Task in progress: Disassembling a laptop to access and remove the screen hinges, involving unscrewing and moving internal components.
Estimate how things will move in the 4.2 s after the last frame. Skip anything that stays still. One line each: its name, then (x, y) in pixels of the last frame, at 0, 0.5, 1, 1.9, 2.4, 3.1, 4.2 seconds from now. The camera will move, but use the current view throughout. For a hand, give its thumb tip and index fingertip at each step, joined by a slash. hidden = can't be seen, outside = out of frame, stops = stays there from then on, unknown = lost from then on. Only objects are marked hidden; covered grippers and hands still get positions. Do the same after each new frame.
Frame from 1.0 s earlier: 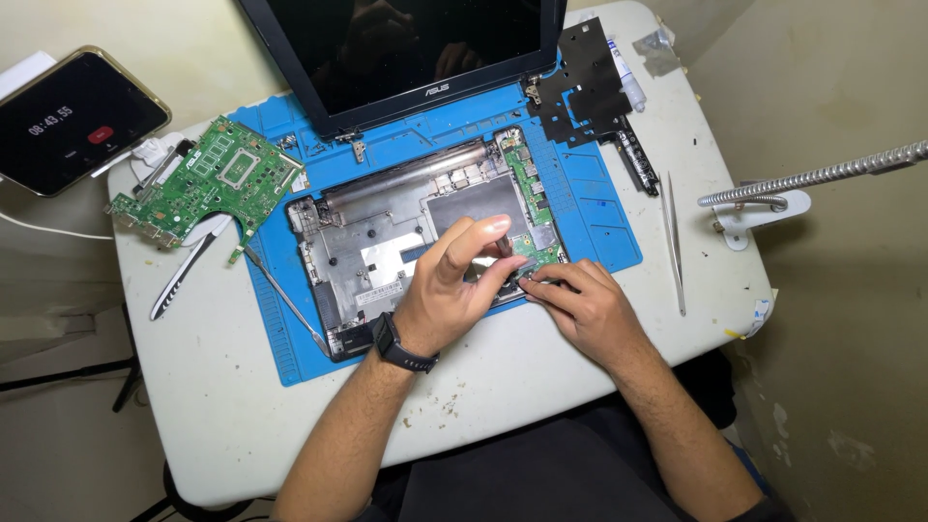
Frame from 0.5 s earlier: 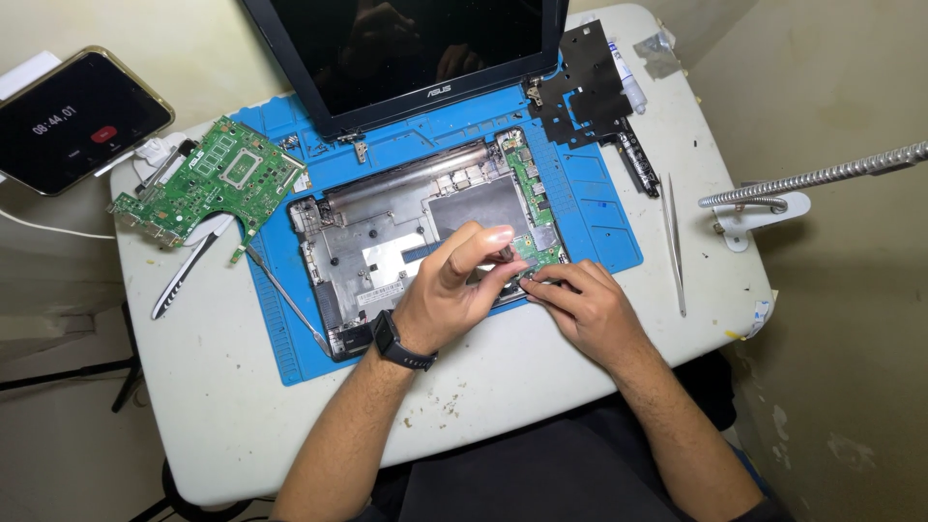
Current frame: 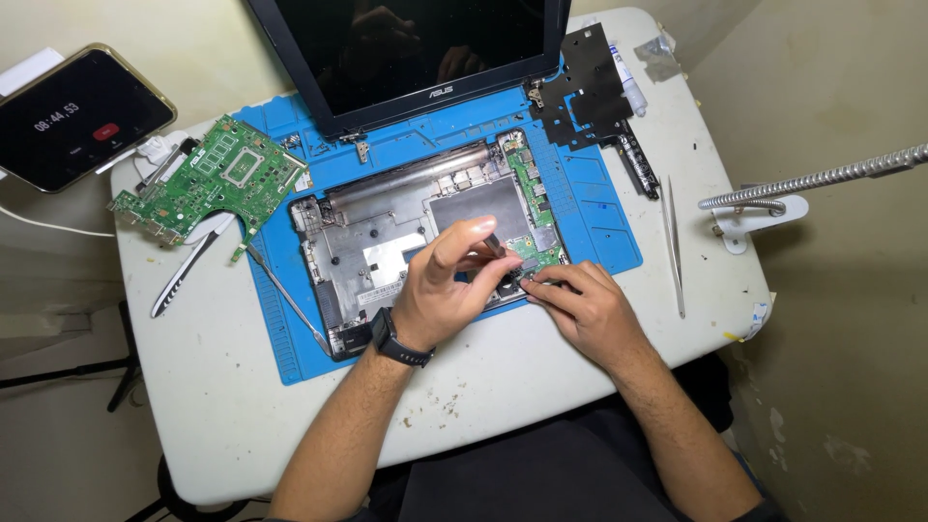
blue-capped precision screwdriver: (497, 251) (354, 192) (374, 195) (337, 187) (334, 187) (335, 185) (327, 212)
narrow green daughterboard with ribbon cable: (541, 223) (541, 223) (541, 223) (541, 223) (531, 215) (539, 211) (372, 239)
left hand: (509, 261)/(490, 218) (375, 183)/(264, 160) (390, 190)/(287, 163) (350, 176)/(255, 165) (352, 174)/(258, 162) (354, 174)/(260, 162) (389, 259)/(371, 194)
right hand: (532, 294)/(528, 290) (518, 263)/(524, 236) (490, 223)/(493, 220) (535, 184)/(527, 160) (535, 176)/(529, 169) (540, 160)/(544, 151) (418, 173)/(407, 167)

